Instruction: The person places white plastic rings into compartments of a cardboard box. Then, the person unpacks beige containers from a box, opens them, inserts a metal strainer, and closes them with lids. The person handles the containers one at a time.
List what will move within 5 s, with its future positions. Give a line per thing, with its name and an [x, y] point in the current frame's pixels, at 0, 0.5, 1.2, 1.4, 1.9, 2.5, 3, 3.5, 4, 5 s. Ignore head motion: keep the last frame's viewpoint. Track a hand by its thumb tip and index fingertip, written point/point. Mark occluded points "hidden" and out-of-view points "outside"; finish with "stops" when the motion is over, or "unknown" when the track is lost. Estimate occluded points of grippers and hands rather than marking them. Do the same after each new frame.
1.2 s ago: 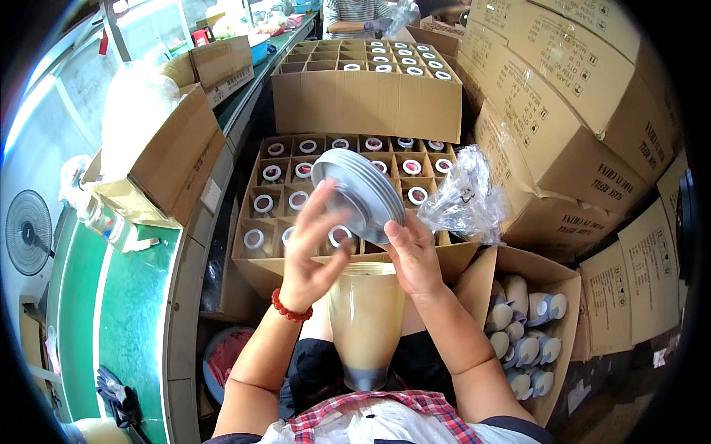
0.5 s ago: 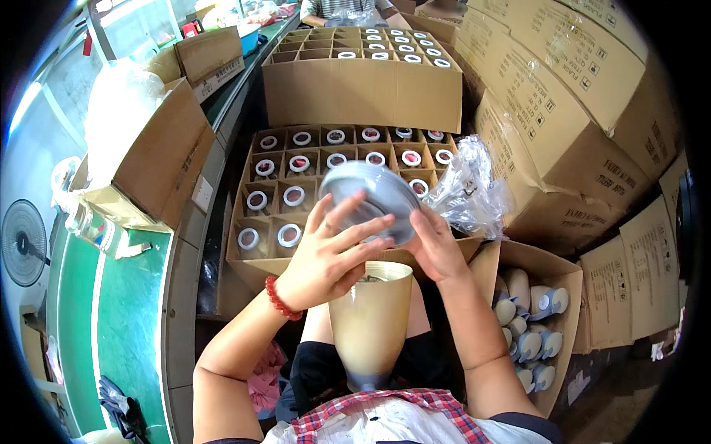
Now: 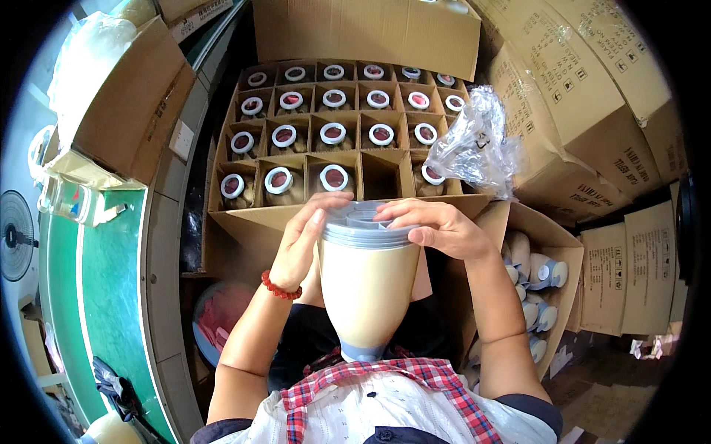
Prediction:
grey round lid: [369, 222] [366, 223] [358, 242] [364, 239] [361, 237] [358, 236] [362, 240] [370, 245] [363, 245] [398, 240]
beige container with grey base: [367, 291] [366, 291] [360, 305] [364, 304] [359, 299] [355, 298] [358, 301] [363, 304] [359, 304] [383, 308]
left hand: [320, 209]/[347, 205] [318, 221]/[340, 229] [305, 232]/[333, 243] [315, 225]/[339, 222] [305, 235]/[321, 237] [306, 230]/[326, 228] [311, 240]/[333, 249] [318, 252]/[333, 256] [313, 252]/[330, 256] [408, 269]/[410, 258]
right hand: [412, 237]/[390, 230] [408, 233]/[392, 229] [382, 267]/[370, 255] [391, 252]/[375, 246] [409, 238]/[396, 221] [416, 224]/[394, 221] [420, 228]/[397, 223] [407, 230]/[390, 225] [399, 229]/[384, 223] [378, 205]/[347, 221]

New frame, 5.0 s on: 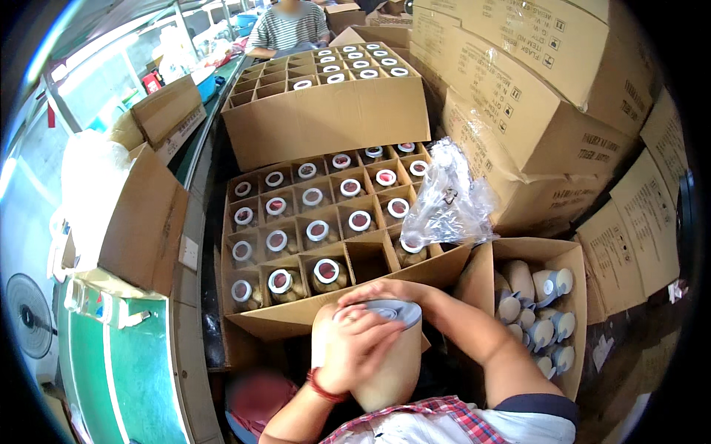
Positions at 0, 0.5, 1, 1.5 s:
left hand: [396, 335]/[397, 325] [401, 328]/[401, 321] [401, 325]/[395, 313] [379, 324]/[376, 315]
right hand: [365, 287]/[344, 305] [354, 284]/[331, 305] [362, 280]/[337, 300] [367, 267]/[341, 290]

